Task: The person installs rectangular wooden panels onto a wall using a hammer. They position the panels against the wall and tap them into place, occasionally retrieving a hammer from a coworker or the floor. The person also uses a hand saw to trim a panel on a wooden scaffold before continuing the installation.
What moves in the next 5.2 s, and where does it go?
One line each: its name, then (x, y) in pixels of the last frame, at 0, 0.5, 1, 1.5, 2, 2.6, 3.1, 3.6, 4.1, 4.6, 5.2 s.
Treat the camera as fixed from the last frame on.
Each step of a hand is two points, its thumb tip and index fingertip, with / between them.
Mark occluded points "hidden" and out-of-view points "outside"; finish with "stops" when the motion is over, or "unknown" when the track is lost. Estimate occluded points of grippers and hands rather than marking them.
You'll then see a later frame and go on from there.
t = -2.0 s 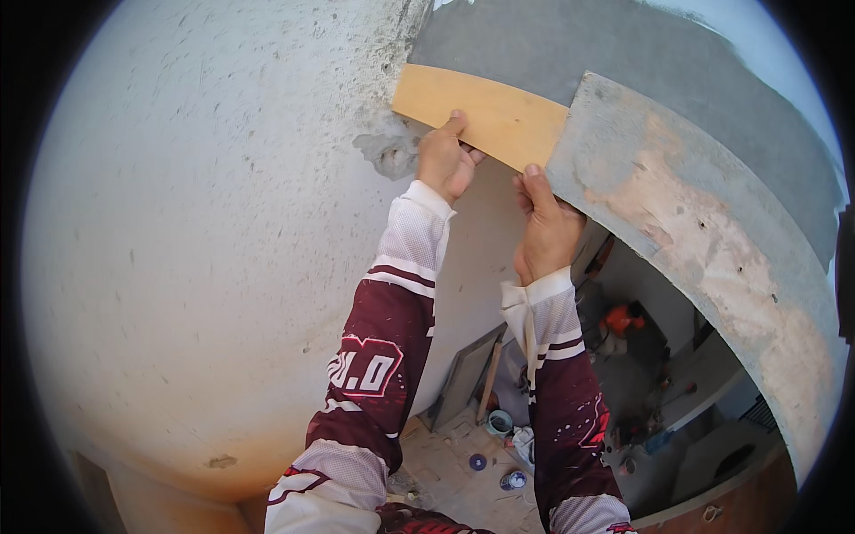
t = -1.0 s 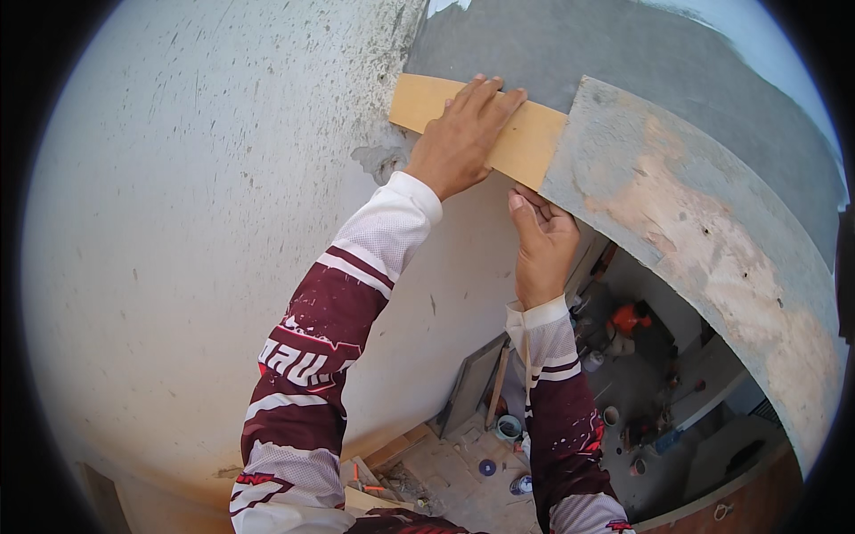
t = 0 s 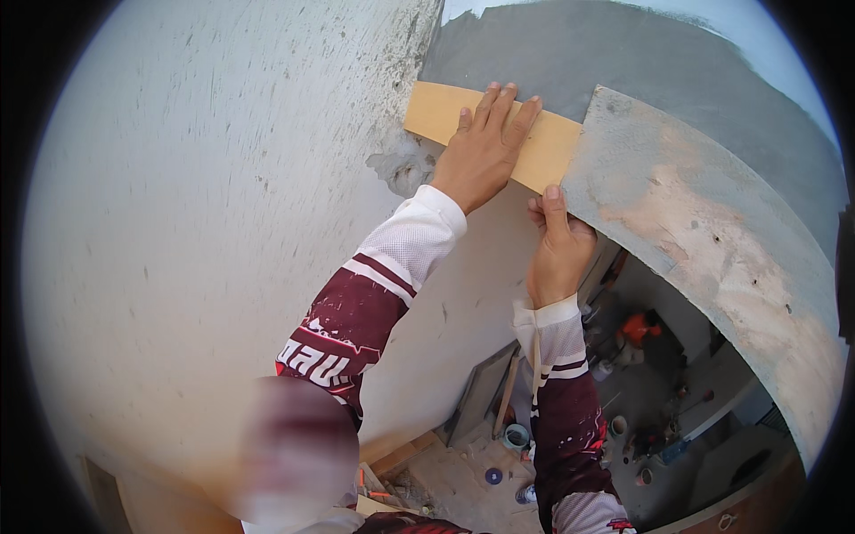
light wooden panel: (494, 131) (490, 130) (481, 126) (449, 395) (430, 507) outside outside outside outside outside outside
left hand: (506, 140)/(531, 99) (491, 142)/(524, 92) (477, 144)/(501, 93) unknown
right hand: (548, 188)/(543, 186) (469, 475)/(474, 470) outside outside outside outside outside outside outside outside outside

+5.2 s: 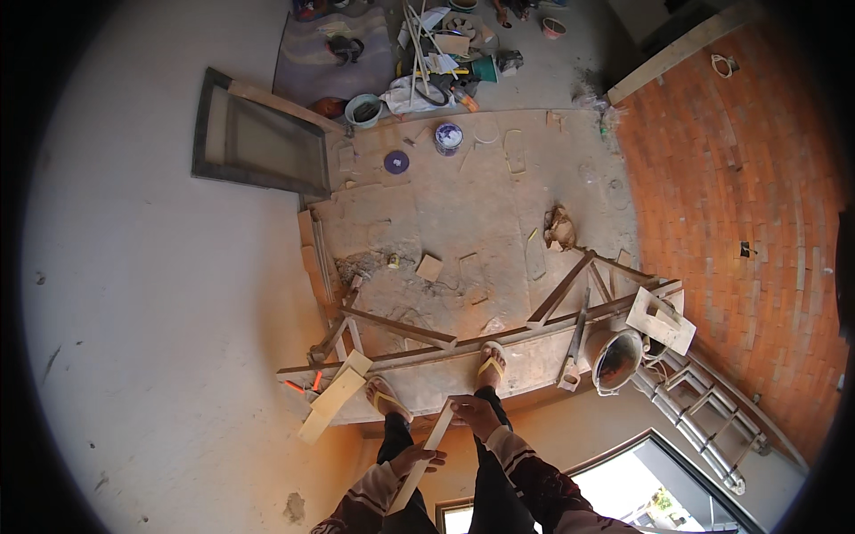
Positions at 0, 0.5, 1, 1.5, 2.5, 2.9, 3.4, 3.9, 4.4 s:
light wooden panel: (423, 457) (457, 453) (461, 450) (466, 432) (516, 411) (467, 431) (435, 517) outside (451, 532)
left hand: (432, 454)/(440, 448) (460, 436)/(483, 443) (474, 434)/(491, 444) (485, 439)/(471, 419) (525, 434)/(519, 386) (488, 451)/(467, 411) (438, 527)/(435, 525) outside (439, 530)/(447, 532)
right hand: (454, 404)/(448, 400) (490, 398)/(486, 397) (503, 400)/(503, 400) (525, 395)/(518, 397) (559, 392)/(549, 392) (499, 415)/(503, 410) (490, 509)/(489, 484) outside outside

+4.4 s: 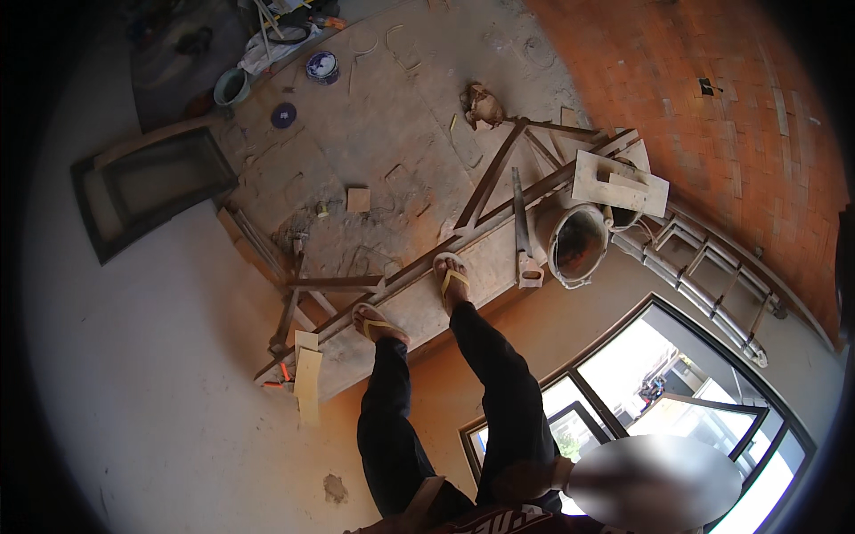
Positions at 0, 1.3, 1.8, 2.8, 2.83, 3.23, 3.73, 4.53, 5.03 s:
light wooden panel: (422, 502) (436, 232) (436, 242) (427, 238) (426, 239) (434, 229) (373, 184) (336, 258) (385, 253)
hand saw with wooden handle: (522, 232) (515, 237) (475, 230) (519, 234) (520, 233) (521, 231) (511, 235) stops
left hand: (401, 508)/(425, 498) (442, 211)/(433, 212) (443, 222)/(434, 229) (444, 234)/(432, 224) (447, 239)/(432, 222) (446, 246)/(424, 209) (388, 201)/(363, 169) (344, 277)/(327, 248) (383, 272)/(386, 248)
right hand: (503, 484)/(500, 480) (516, 274)/(519, 274) (500, 273)/(502, 270) (498, 288)/(510, 279) (498, 287)/(510, 278) (496, 284)/(509, 272) (442, 270)/(437, 265) (419, 238)/(418, 223) (400, 245)/(396, 231)

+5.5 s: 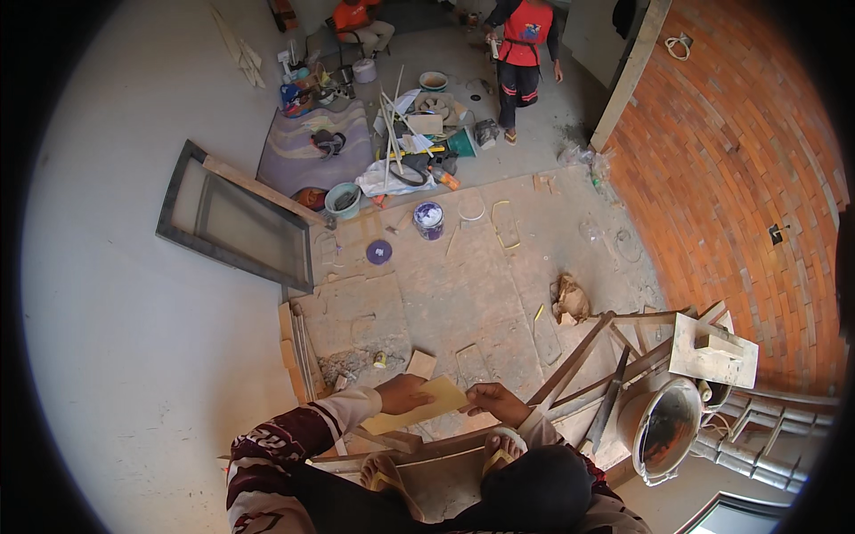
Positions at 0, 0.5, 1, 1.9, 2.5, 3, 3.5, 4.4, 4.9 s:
light wooden panel: (417, 405) (407, 410) (390, 384) (405, 347) (402, 337) (388, 332) (395, 326) (393, 327) (413, 325)
white-handled ball-peen hammer: (493, 47) (493, 47) (493, 47) (488, 307) (447, 325) (460, 306) (483, 301) (487, 322) (483, 345)
left hand: (435, 402)/(431, 395) (435, 394)/(429, 387) (405, 362)/(402, 358) (414, 372)/(398, 326) (404, 345)/(401, 333) (397, 334)/(396, 320) (402, 328)/(399, 317) (399, 323)/(397, 311) (382, 287)/(392, 284)
right hand: (469, 399)/(465, 402) (476, 374)/(473, 378) (531, 192)/(531, 203) (499, 340)/(500, 329) (494, 360)/(491, 353) (486, 362)/(490, 356) (483, 357)/(491, 354) (471, 355)/(480, 350) (493, 361)/(506, 355)

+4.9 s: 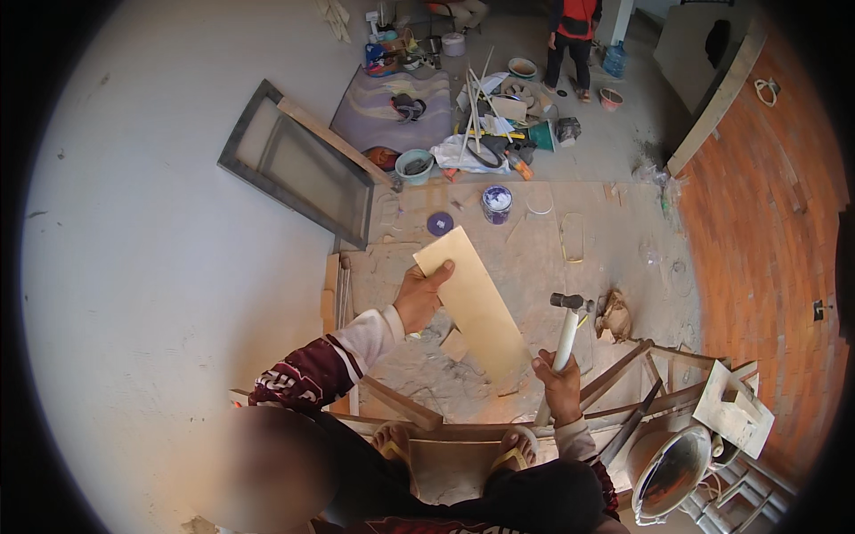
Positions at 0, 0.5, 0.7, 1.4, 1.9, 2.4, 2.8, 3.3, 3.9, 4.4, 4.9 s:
light wooden panel: (472, 304) (507, 263) (466, 247) (145, 391) hidden hidden hidden hidden hidden hidden hidden
white-handled ball-peen hammer: (564, 344) (621, 284) (617, 221) (126, 159) hidden hidden hidden hidden hidden hidden hidden
left hand: (450, 259)/(459, 258) (415, 220)/(444, 219) (360, 236)/(383, 230) (189, 471)/(102, 363) unknown
right hand: (537, 358)/(549, 356) (587, 301)/(604, 292) (575, 262)/(596, 251) (142, 321)/(166, 238) unknown

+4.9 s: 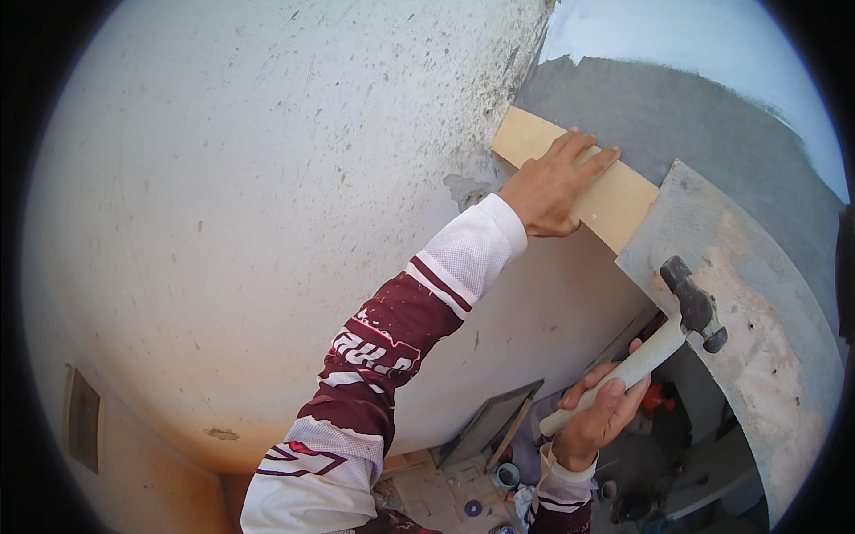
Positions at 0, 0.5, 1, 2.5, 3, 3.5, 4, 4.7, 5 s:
white-handled ball-peen hammer: (648, 358) (637, 357) (633, 335) (639, 345) (636, 307) (633, 294) (635, 290) (656, 309) (635, 302)
right hand: (624, 379)/(630, 345) (621, 374)/(627, 340) (619, 354)/(655, 326) (620, 363)/(663, 337) (605, 327)/(653, 303) (611, 320)/(660, 296) (627, 328)/(681, 306) (616, 315)/(671, 291) (605, 329)/(653, 290)

